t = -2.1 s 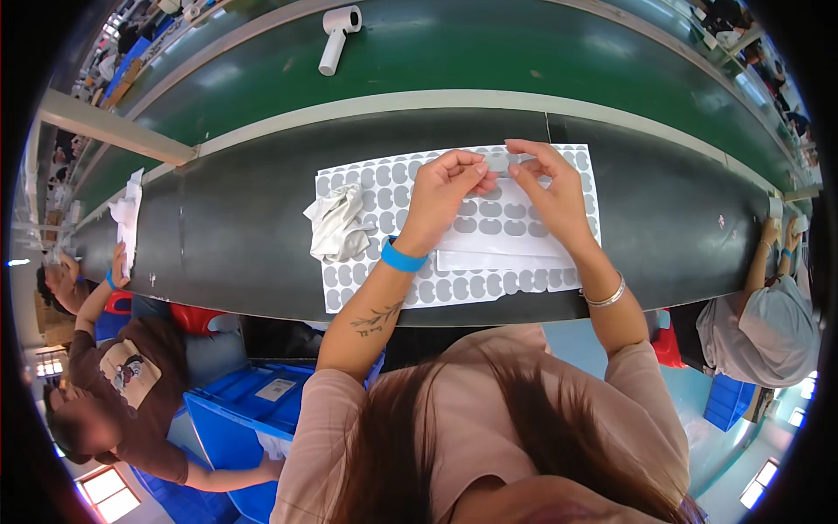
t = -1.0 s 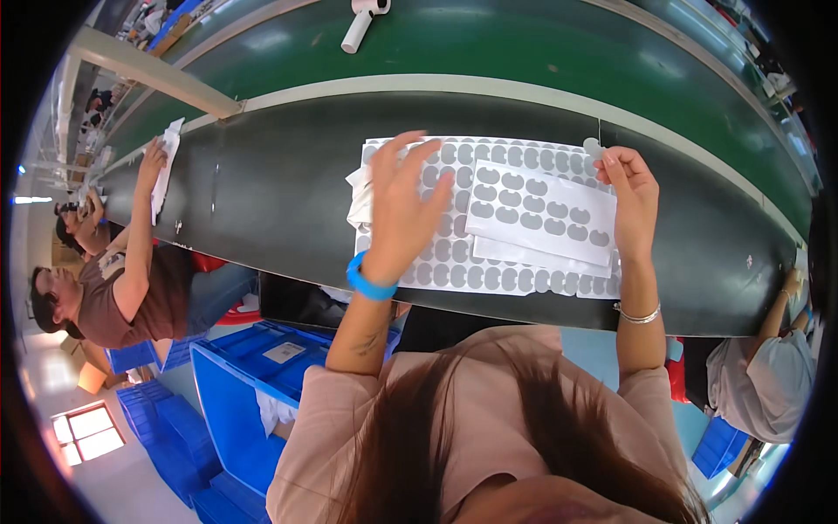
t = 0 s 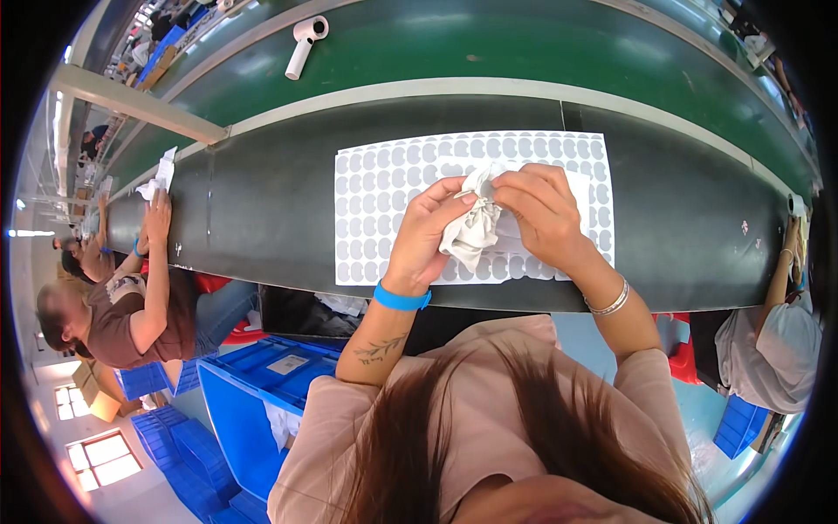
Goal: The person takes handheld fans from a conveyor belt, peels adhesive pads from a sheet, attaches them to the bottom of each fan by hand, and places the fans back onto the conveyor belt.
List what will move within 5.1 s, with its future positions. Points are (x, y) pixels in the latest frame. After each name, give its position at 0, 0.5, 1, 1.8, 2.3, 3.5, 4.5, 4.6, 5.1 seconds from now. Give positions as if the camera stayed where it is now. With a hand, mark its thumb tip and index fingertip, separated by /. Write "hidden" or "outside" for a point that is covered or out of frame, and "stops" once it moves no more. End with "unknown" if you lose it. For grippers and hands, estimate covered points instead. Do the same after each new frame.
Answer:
crumpled white cloth: (474, 220) (377, 157) (328, 153) (329, 167) stops
small gray adhesive pad: (487, 187) (511, 149) (503, 160) (493, 177) (505, 165) hidden hidden hidden (621, 89)
left hand: (470, 195)/(476, 181) (366, 162)/(360, 143) (339, 167)/(329, 142) (484, 188)/(481, 174) (480, 177)/(474, 154) (434, 217)/(440, 205) (464, 204)/(470, 191) (468, 201)/(474, 187) (503, 181)/(511, 166)
right hand: (510, 203)/(502, 195) (527, 161)/(532, 156) (538, 153)/(540, 148) (506, 181)/(506, 175) (524, 164)/(525, 162) unknown

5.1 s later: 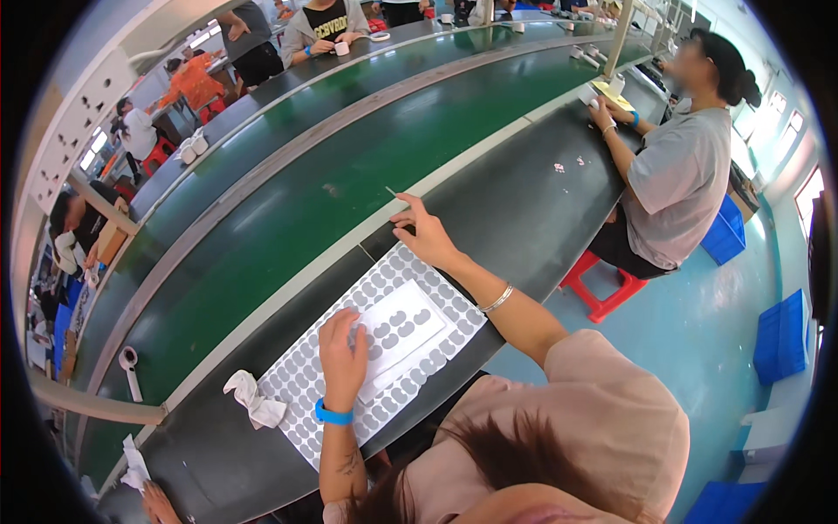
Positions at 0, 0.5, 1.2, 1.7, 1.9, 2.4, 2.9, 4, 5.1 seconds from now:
small gray adhesive pad: (392, 191) (388, 197) (389, 193) (552, 132) (587, 140) (365, 236) (363, 242) (433, 192) (338, 283)
left hand: (363, 331)/(360, 317) (360, 339)/(358, 327) (393, 337)/(383, 317) (402, 348)/(395, 324) stops
right hand: (399, 229)/(401, 195) (398, 235)/(395, 202) (403, 220)/(398, 195) (518, 143)/(547, 137) (542, 140)/(576, 140) (380, 257)/(374, 233) (382, 262)/(375, 240) (428, 201)/(445, 186) (352, 292)/(348, 275)

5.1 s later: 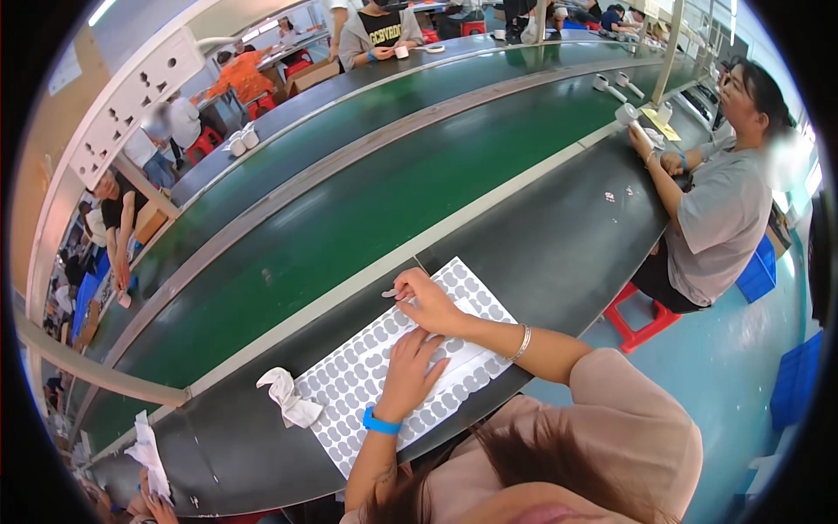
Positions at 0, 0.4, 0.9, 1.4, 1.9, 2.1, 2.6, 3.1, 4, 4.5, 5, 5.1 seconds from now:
small gray adhesive pad: (389, 293) (392, 294) (393, 292) (393, 284) (396, 287) (396, 285) (401, 282) (404, 278) (403, 279) (402, 280) (404, 293) (402, 294)
right hand: (402, 303)/(400, 287) (405, 304)/(402, 288) (405, 302)/(403, 285) (405, 295)/(403, 279) (409, 298)/(407, 282) (410, 294)/(404, 280) (414, 289)/(407, 274) (418, 289)/(411, 275) unknown

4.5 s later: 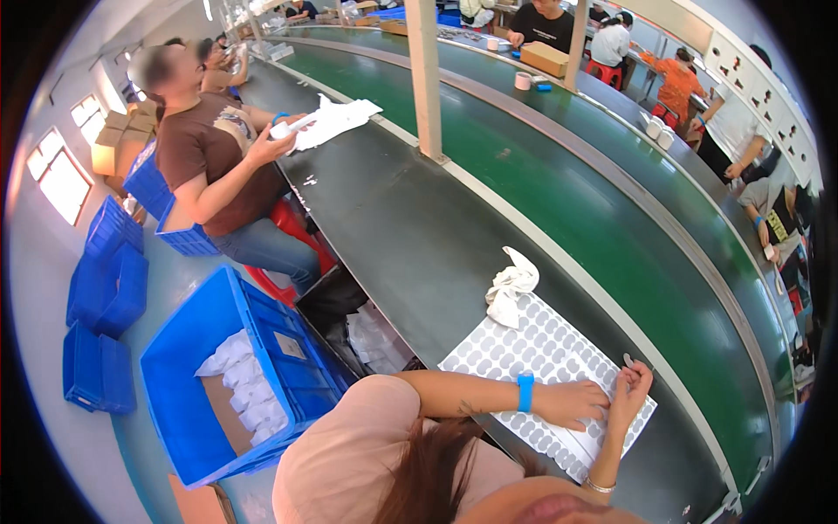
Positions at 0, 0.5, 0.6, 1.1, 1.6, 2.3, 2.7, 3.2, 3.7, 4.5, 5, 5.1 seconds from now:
small gray adhesive pad: (627, 359) (617, 364) (617, 363) (621, 363) (645, 364) (635, 365) stops
right hand: (622, 376)/(633, 365) (622, 374)/(627, 370) (619, 373)/(625, 369) (621, 372)/(625, 369) (645, 375)/(649, 370) (634, 376)/(637, 375) stops

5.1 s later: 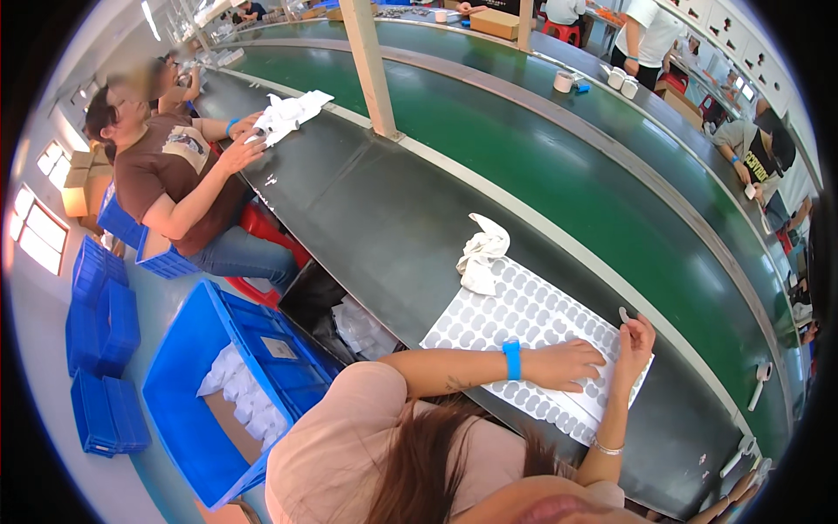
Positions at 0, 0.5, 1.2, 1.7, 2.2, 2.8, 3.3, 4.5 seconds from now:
small gray adhesive pad: (623, 313) (625, 316) (614, 311) (613, 308) (640, 312) (728, 364) hidden (707, 363)
left hand: (576, 392)/(593, 379) (576, 392)/(594, 378) (572, 391)/(589, 379) (571, 380)/(587, 375) stops
right hand: (625, 328)/(630, 322) (626, 328)/(630, 322) (616, 327)/(621, 321) (613, 323)/(619, 318) (640, 323)/(645, 322) (721, 373)/(727, 372) (717, 426)/(725, 432) (680, 374)/(702, 374)

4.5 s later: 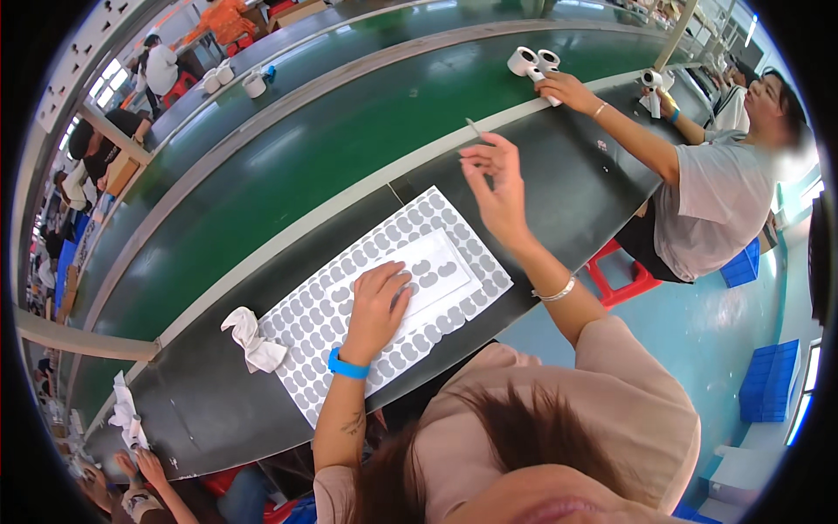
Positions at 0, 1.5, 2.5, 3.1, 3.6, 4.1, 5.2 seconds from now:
small gray adhesive pad: (473, 126) (502, 61) (456, 278) (440, 302) (425, 329) hidden (421, 355)
white handheld fan: (532, 71) (476, 70) (330, 301) (352, 328) (342, 325) (344, 324) (317, 387)
left hand: (407, 292)/(407, 277) (398, 295)/(396, 301) (350, 315)/(367, 284) (363, 338)/(391, 304) (409, 362)/(380, 312) (407, 365)/(375, 311) (358, 361)/(319, 347)
right hand: (467, 166)/(482, 136) (496, 89)/(509, 67) (438, 335)/(460, 285) (437, 350)/(445, 311) (435, 357)/(434, 331) (423, 355)/(415, 333) (431, 352)/(429, 345)

